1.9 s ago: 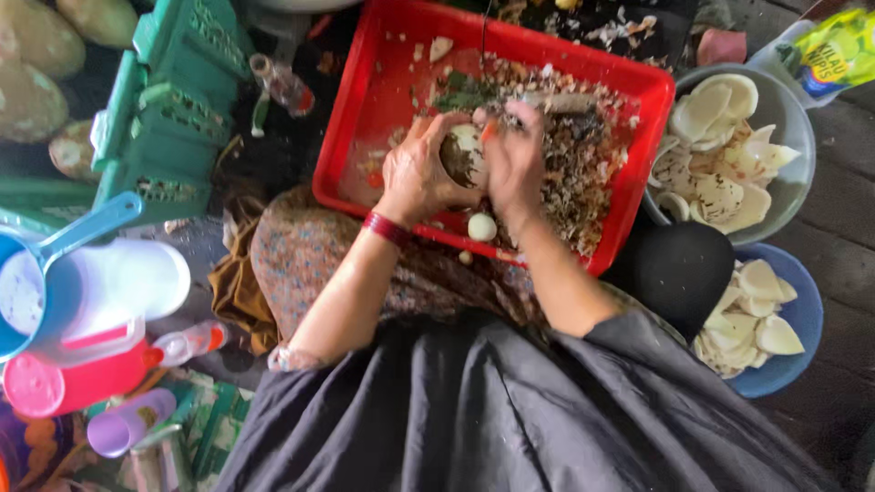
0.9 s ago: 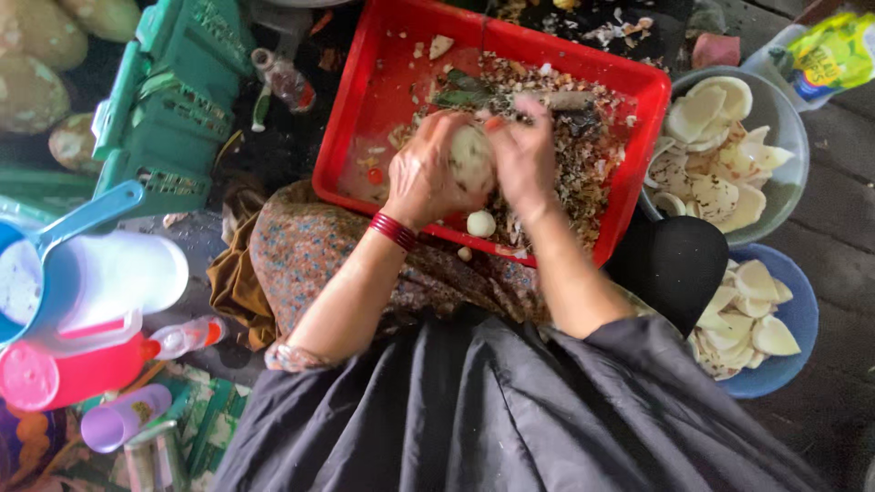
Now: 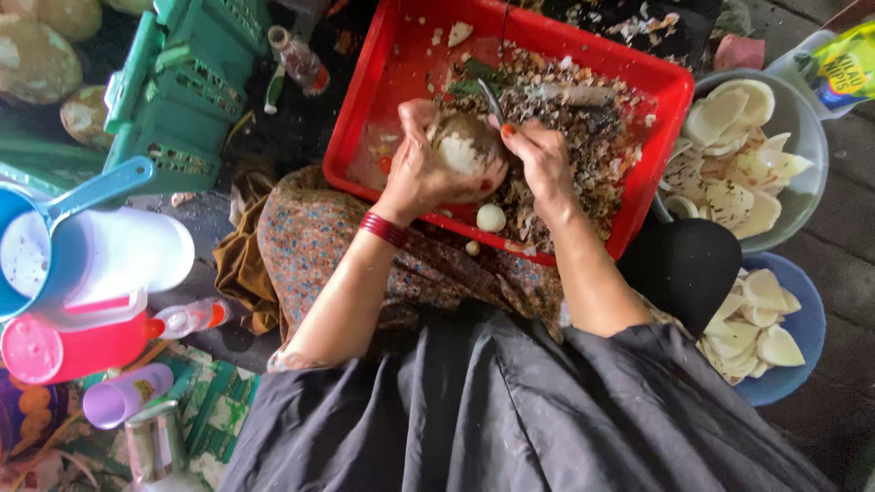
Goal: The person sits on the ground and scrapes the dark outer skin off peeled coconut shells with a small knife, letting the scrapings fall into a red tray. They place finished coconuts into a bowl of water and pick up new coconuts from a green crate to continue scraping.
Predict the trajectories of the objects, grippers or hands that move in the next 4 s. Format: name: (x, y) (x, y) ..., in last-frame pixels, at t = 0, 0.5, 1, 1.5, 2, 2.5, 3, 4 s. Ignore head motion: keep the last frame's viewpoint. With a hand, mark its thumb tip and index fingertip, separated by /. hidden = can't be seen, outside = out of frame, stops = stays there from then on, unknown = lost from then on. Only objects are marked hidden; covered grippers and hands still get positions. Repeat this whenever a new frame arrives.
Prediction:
small metal scraping knife: (494, 105) (466, 118) (434, 134) (496, 112) (496, 112) (481, 82) (466, 80) (464, 114)
left hand: (492, 176)/(431, 99) (492, 181)/(470, 111) (490, 150)/(459, 102) (490, 169)/(462, 90) (490, 170)/(455, 103) (480, 154)/(467, 97) (486, 158)/(456, 96) (482, 138)/(452, 83)
right hand: (510, 127)/(499, 124) (491, 126)/(485, 126) (467, 144)/(470, 119) (501, 140)/(501, 137) (484, 128)/(486, 131) (500, 96)/(484, 102) (471, 101)/(472, 108) (491, 126)/(487, 124)

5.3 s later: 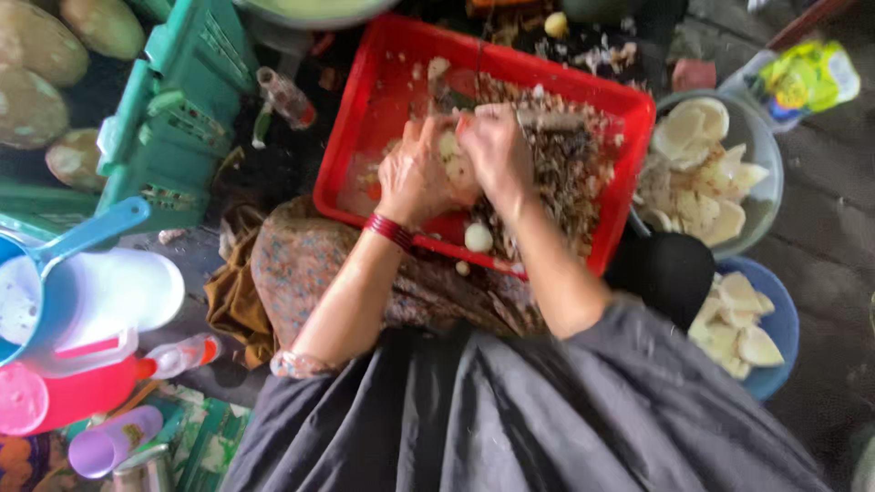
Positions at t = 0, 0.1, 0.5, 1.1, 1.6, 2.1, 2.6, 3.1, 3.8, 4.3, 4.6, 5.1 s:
small metal scraping knife: (458, 115) (428, 121) (476, 117) (457, 93) (472, 114) (460, 111) (426, 129) (459, 130) (465, 104) (469, 94) (466, 106) (479, 127)
left hand: (470, 175)/(449, 116) (474, 164)/(452, 115) (472, 179)/(446, 105) (465, 187)/(444, 121) (450, 186)/(456, 125) (467, 185)/(447, 125) (457, 165)/(437, 115) (460, 163)/(428, 102) (459, 184)/(448, 119) (464, 164)/(442, 114) (471, 181)/(447, 129) (466, 193)/(457, 125)
right hand: (459, 122)/(473, 101) (466, 123)/(484, 103) (486, 153)/(474, 149) (457, 121)/(451, 119) (485, 121)/(468, 120) (470, 123)/(467, 118) (465, 138)/(466, 125) (464, 146)/(473, 130) (474, 117)/(462, 119) (464, 125)/(454, 116) (470, 134)/(467, 132) (480, 131)/(471, 141)

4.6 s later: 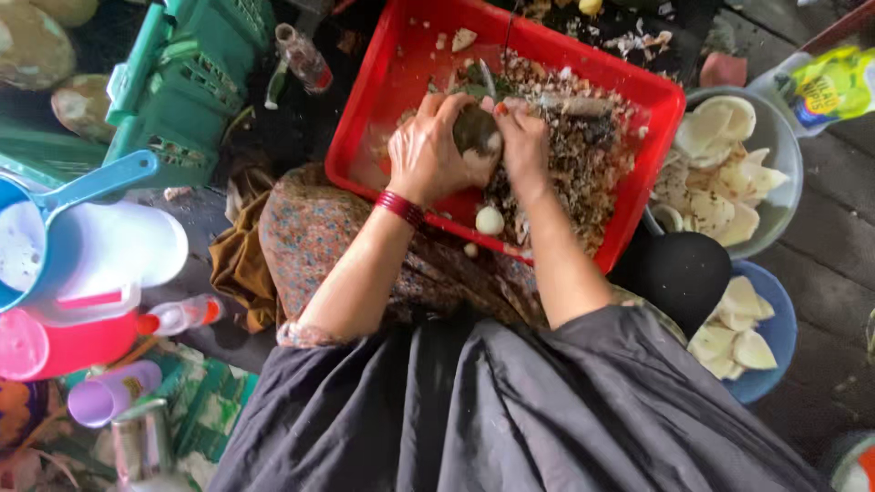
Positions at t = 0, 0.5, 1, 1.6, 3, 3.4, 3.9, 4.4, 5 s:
partly scraped round coconut: (469, 139) (476, 142) (463, 132) (469, 131) (463, 129) (466, 132) (462, 127) (449, 126) (444, 135)
small metal scraping knife: (488, 83) (498, 107) (490, 95) (479, 78) (489, 97) (481, 78) (479, 75) (489, 72) (464, 98)
left hand: (487, 163)/(467, 106) (480, 175)/(478, 102) (481, 158)/(464, 90) (485, 168)/(468, 95) (485, 172)/(466, 92) (482, 177)/(461, 91) (489, 174)/(454, 97) (472, 156)/(427, 76) (474, 140)/(454, 78)
right hand: (489, 114)/(486, 111) (498, 111)/(488, 121) (488, 113)/(491, 102) (483, 101)/(480, 97) (477, 117)/(481, 111) (471, 102)/(470, 90) (464, 94)/(482, 83) (500, 100)/(481, 98) (456, 98)/(460, 84)

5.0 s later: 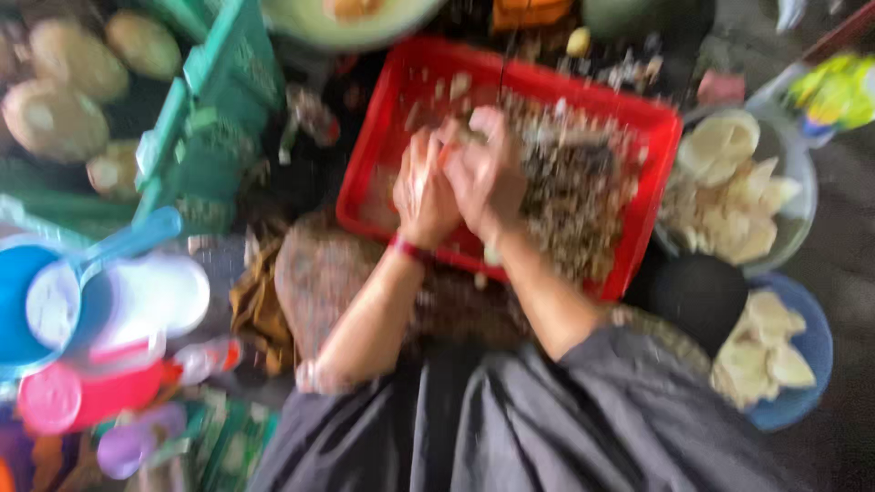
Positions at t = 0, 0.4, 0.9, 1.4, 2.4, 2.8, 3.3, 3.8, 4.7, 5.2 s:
partly scraped round coconut: (448, 171) (457, 159) (450, 170) (461, 161) (464, 169) (471, 179) (469, 176) (466, 183) (473, 182) (465, 175)
small metal scraping knife: (465, 135) (499, 106) (466, 131) (462, 107) (512, 107) (507, 133) (501, 149) (496, 165) (487, 142) (501, 141)
left hand: (477, 173)/(454, 117) (477, 187)/(449, 124) (481, 172)/(458, 122) (485, 182)/(459, 121) (487, 169)/(442, 136) (493, 212)/(477, 141) (485, 209)/(470, 147) (484, 215)/(469, 147) (487, 216)/(474, 145) (494, 200)/(437, 141)
right hand: (457, 136)/(461, 122) (497, 130)/(482, 131) (464, 127)/(479, 122) (460, 130)/(468, 136) (513, 128)/(498, 125) (519, 154)/(504, 151) (496, 167)/(482, 178) (495, 172)/(495, 161) (489, 158)/(493, 149) (510, 155)/(503, 168)

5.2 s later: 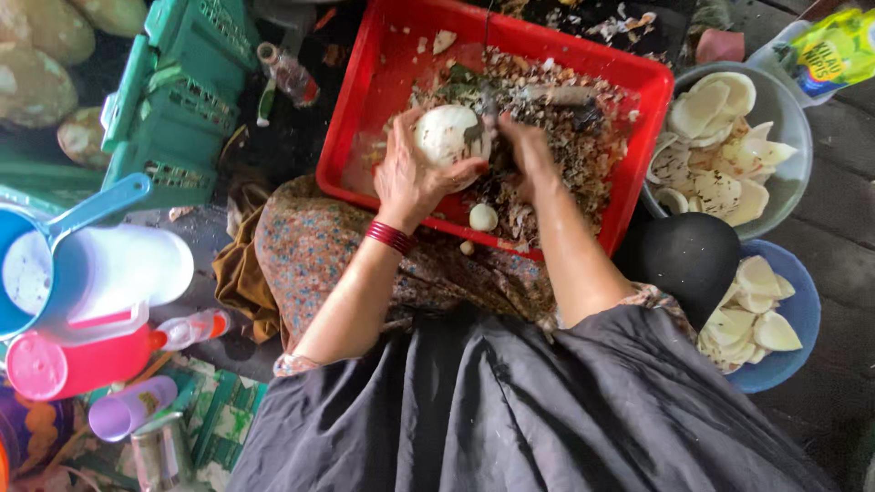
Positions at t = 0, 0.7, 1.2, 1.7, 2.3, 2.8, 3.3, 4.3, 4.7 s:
small metal scraping knife: (489, 108) (479, 84) (482, 108) (478, 107) (481, 116) (460, 74) (484, 94) (500, 107) (497, 102)
left hand: (479, 166)/(420, 105) (467, 169)/(458, 107) (463, 181)/(447, 102) (472, 162)/(440, 100) (468, 162)/(443, 101) (473, 160)/(455, 105) (464, 183)/(462, 104) (476, 165)/(460, 105) (469, 182)/(459, 92)
right hand: (500, 123)/(492, 136) (478, 129)/(484, 122) (476, 122)/(476, 107) (470, 129)/(468, 124) (474, 124)/(476, 113) (459, 111)/(467, 96) (497, 111)/(483, 115) (473, 122)/(475, 110) (496, 119)/(498, 122)

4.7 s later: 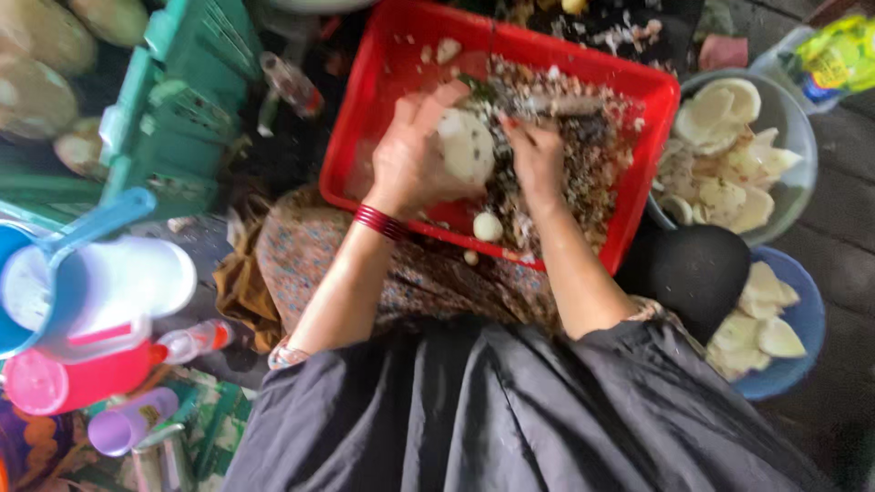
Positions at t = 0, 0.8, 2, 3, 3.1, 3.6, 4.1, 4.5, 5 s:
partly scraped round coconut: (458, 150) (457, 140) (463, 139) (454, 146) (454, 146) (454, 148) (451, 147) (461, 148) (416, 120)
small metal scraping knife: (500, 109) (491, 120) (500, 108) (502, 93) (499, 96) (507, 86) (483, 97) (475, 97) (537, 104)
left hand: (473, 191)/(463, 100) (480, 178)/(448, 102) (477, 177)/(464, 103) (473, 189)/(428, 100) (471, 194)/(422, 111) (461, 192)/(425, 113) (472, 188)/(431, 95) (473, 184)/(454, 112) (432, 141)/(375, 95)
right hand: (500, 127)/(501, 129) (469, 127)/(471, 112) (494, 111)/(486, 103) (512, 119)/(498, 120) (506, 127)/(491, 124) (514, 123)/(498, 117) (492, 124)/(487, 125) (482, 117)/(476, 130) (561, 104)/(553, 89)

